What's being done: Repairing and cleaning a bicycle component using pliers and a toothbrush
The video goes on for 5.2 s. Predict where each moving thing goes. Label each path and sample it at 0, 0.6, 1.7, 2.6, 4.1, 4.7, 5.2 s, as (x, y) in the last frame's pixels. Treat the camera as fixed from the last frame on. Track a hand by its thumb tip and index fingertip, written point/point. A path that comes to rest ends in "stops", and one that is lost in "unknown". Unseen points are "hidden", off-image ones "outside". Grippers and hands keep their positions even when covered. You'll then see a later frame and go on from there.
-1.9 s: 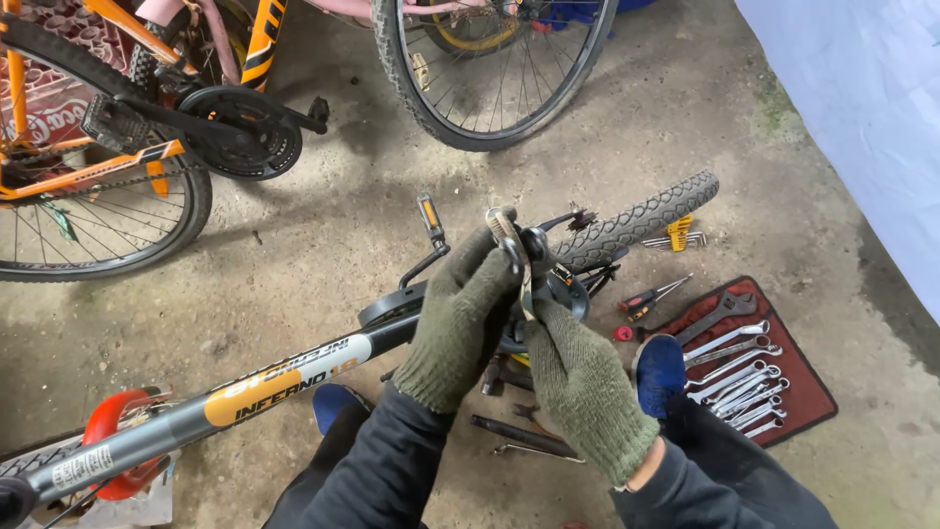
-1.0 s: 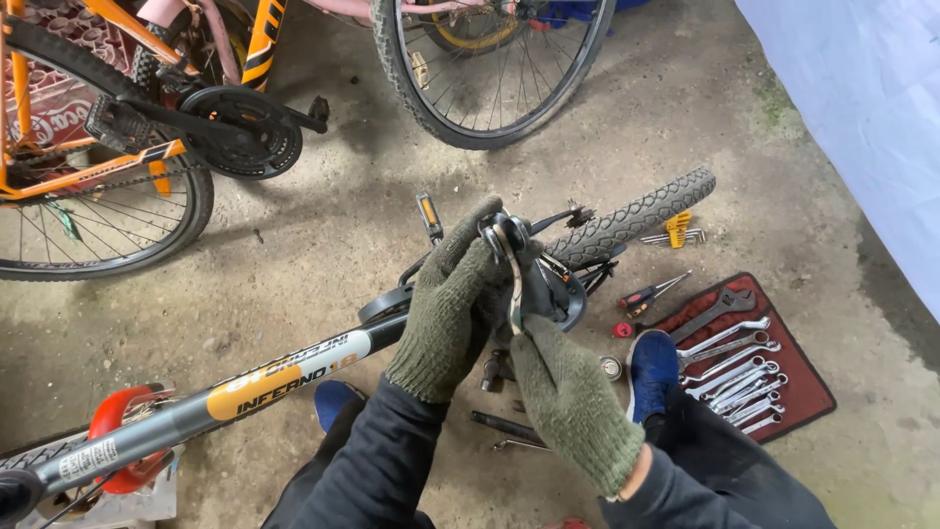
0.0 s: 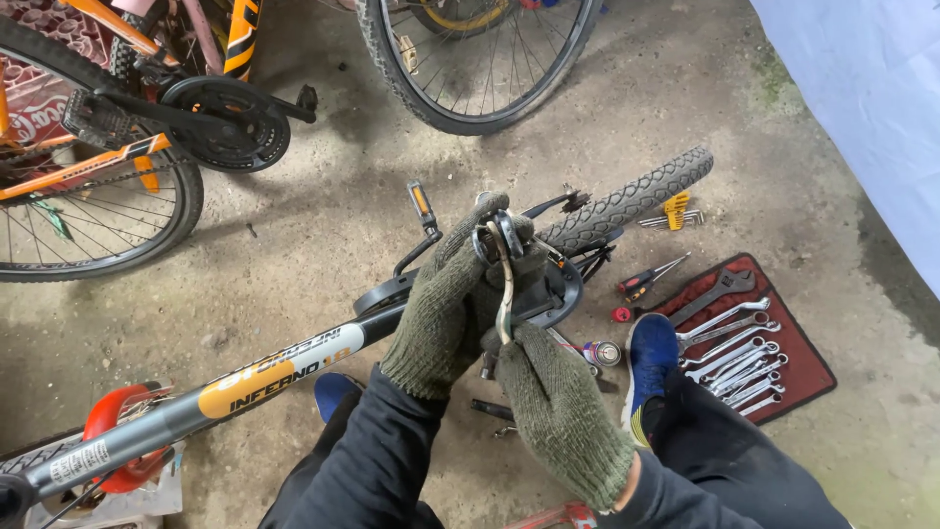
worn green and white toothbrush: (505, 309) (520, 308) (512, 312) (509, 311) (538, 271) (542, 268) (524, 281)
black metal saddle clamp: (499, 235) (511, 243) (499, 237) (476, 217) (495, 242) (514, 250) (511, 245)
left hand: (481, 245)/(504, 200) (489, 253)/(519, 205) (484, 245)/(505, 204) (457, 233)/(473, 186) (470, 246)/(492, 197) (495, 254)/(505, 208) (487, 250)/(493, 204)
right hand: (503, 362)/(488, 343) (512, 358)/(512, 339) (510, 365)/(511, 334) (520, 366)/(507, 337) (544, 312)/(542, 282) (542, 312)/(539, 284) (527, 329)/(521, 309)

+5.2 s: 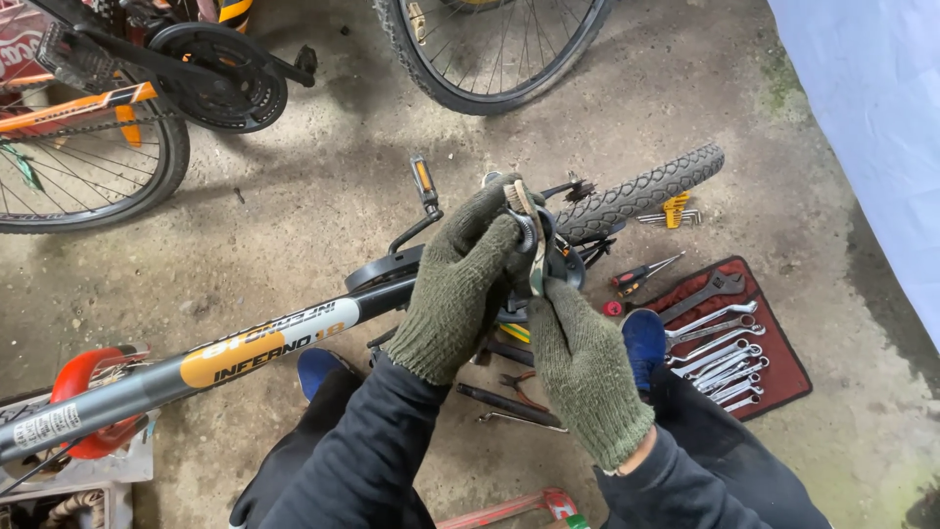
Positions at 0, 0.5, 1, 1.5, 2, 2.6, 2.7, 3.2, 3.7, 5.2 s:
worn green and white toothbrush: (538, 267) (534, 266) (492, 288) (509, 286) (507, 287) (516, 273) (505, 289) (477, 304) (507, 267) (504, 292)
black metal saddle clamp: (530, 229) (542, 236) (481, 189) (481, 188) (486, 195) (513, 210) (487, 193) (468, 188) (431, 206) (491, 250)
left hand: (507, 232)/(514, 186) (524, 242)/(526, 182) (455, 201)/(472, 190) (458, 199)/(467, 200) (468, 205)/(484, 166) (492, 212)/(505, 174) (467, 198)/(482, 165) (449, 196)/(455, 157) (397, 200)/(416, 167) (553, 252)/(530, 219)
right hand: (537, 316)/(532, 296) (533, 320)/(528, 296) (503, 335)/(499, 314) (518, 339)/(512, 310) (524, 363)/(512, 318) (523, 328)/(518, 302) (511, 333)/(507, 309) (494, 345)/(482, 320) (525, 322)/(520, 275) (565, 261)/(608, 207)

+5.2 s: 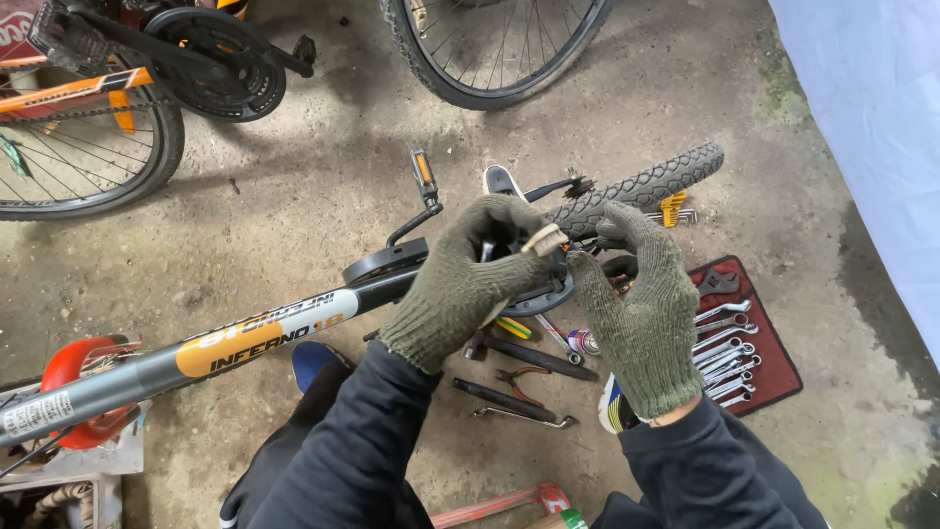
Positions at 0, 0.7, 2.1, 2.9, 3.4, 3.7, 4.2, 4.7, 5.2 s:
worn green and white toothbrush: (510, 287) (518, 298) (512, 291) (534, 301) (556, 334) (538, 322) (532, 283) (525, 271) (533, 267)
black metal saddle clamp: (498, 244) (520, 242) (515, 244) (530, 253) (555, 286) (543, 275) (510, 246) (511, 243) (525, 246)
left hand: (560, 247)/(537, 214) (558, 277)/(544, 200) (553, 262)/(555, 217) (572, 258)/(559, 233) (588, 273)/(583, 258) (545, 229)/(549, 235) (488, 205)/(511, 207) (484, 204)/(513, 195) (509, 219)/(523, 191)
right hand: (571, 257)/(614, 205) (557, 268)/(596, 219) (561, 275)/(586, 226) (571, 271)/(572, 258) (627, 291)/(590, 311) (570, 305)/(552, 310) (564, 265)/(540, 268) (541, 283)/(541, 251) (524, 275)/(535, 235)

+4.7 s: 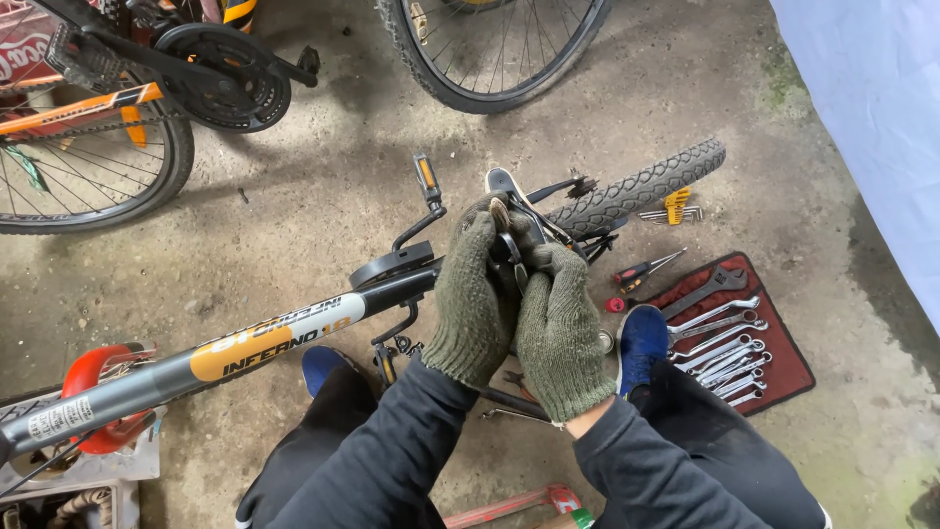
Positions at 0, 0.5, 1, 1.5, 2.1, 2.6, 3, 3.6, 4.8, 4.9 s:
worn green and white toothbrush: (520, 273) (528, 269) (521, 269) (495, 288) (494, 297) (479, 312) (506, 291) (517, 273) (512, 274) (509, 276)
black metal saddle clamp: (505, 245) (518, 248) (464, 231) (465, 233) (442, 222) (447, 223) (446, 224) (476, 224) (478, 215) (472, 214)
left hand: (477, 208)/(505, 198) (501, 222)/(516, 193) (449, 207)/(457, 194) (450, 177)/(474, 195) (431, 184)/(462, 179) (425, 185)/(462, 172) (431, 187)/(464, 173) (493, 193)/(480, 183) (495, 209)/(490, 173) (488, 205)/(482, 168)
right hand: (537, 285)/(535, 253) (519, 277)/(530, 237) (519, 286)/(518, 231) (500, 308)/(485, 261) (502, 319)/(488, 282) (491, 327)/(471, 292) (516, 315)/(498, 272) (517, 292)/(513, 240) (511, 296)/(520, 244) (509, 287)/(515, 244)

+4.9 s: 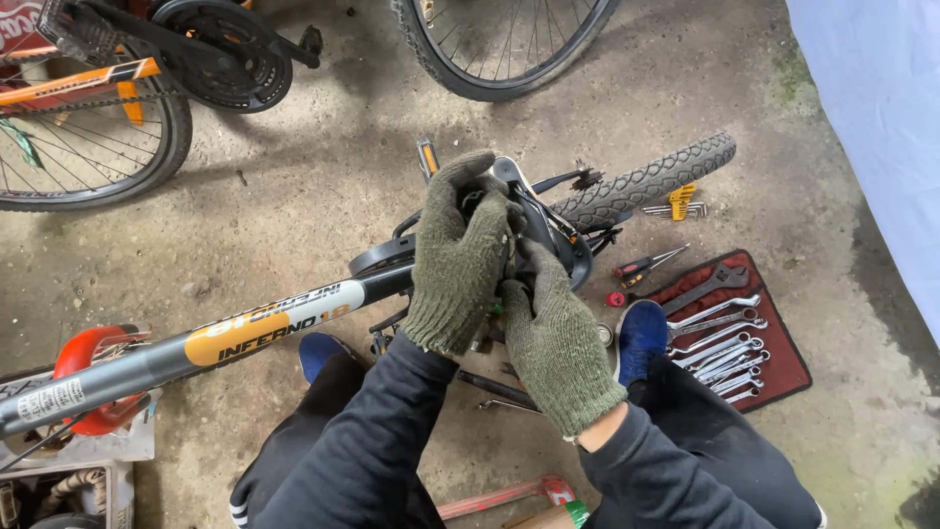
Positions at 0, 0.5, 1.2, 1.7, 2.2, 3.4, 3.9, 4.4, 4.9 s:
worn green and white toothbrush: (511, 267) (502, 275) (499, 280) (494, 282) (493, 279) (504, 265) (501, 272) (512, 262) (513, 266)
black metal saddle clamp: (474, 203) (483, 219) (484, 218) (473, 220) (473, 220) (496, 229) (486, 215) (482, 210) (495, 216)
left hand: (492, 194)/(486, 155) (484, 192)/(484, 147) (466, 184)/(471, 157) (453, 179)/(459, 155) (451, 179)/(454, 152) (485, 193)/(499, 176) (462, 186)/(481, 169) (472, 213)/(491, 160) (491, 204)/(482, 151)
right hand: (511, 280)/(518, 235) (504, 295)/(482, 314) (493, 315)/(489, 300) (514, 323)/(499, 303) (490, 316)/(487, 295) (501, 280)/(500, 283) (498, 323)/(494, 305) (513, 310)/(506, 279) (504, 301)/(502, 286)

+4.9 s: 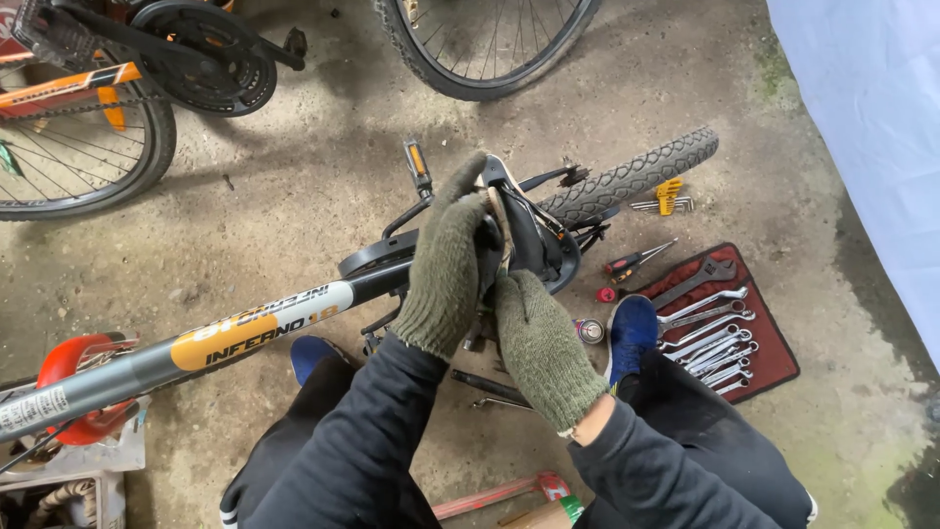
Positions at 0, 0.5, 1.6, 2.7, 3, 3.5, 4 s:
worn green and white toothbrush: (505, 264) (507, 265) (505, 251) (500, 264) (474, 285) (508, 256) (500, 266)
black metal saddle clamp: (486, 215) (494, 224) (489, 212) (480, 199) (458, 184) (471, 184) (507, 201)
left hand: (482, 202)/(473, 150) (474, 187)/(506, 168) (482, 189)/(478, 156) (492, 192)/(461, 160) (474, 179)/(442, 155) (478, 177)/(455, 151) (502, 197)/(481, 163)
right hand: (497, 299)/(494, 285) (502, 297)/(495, 284) (505, 267)/(508, 265) (505, 285)/(508, 285) (483, 300)/(488, 307) (513, 298)/(501, 272) (510, 301)/(489, 294)

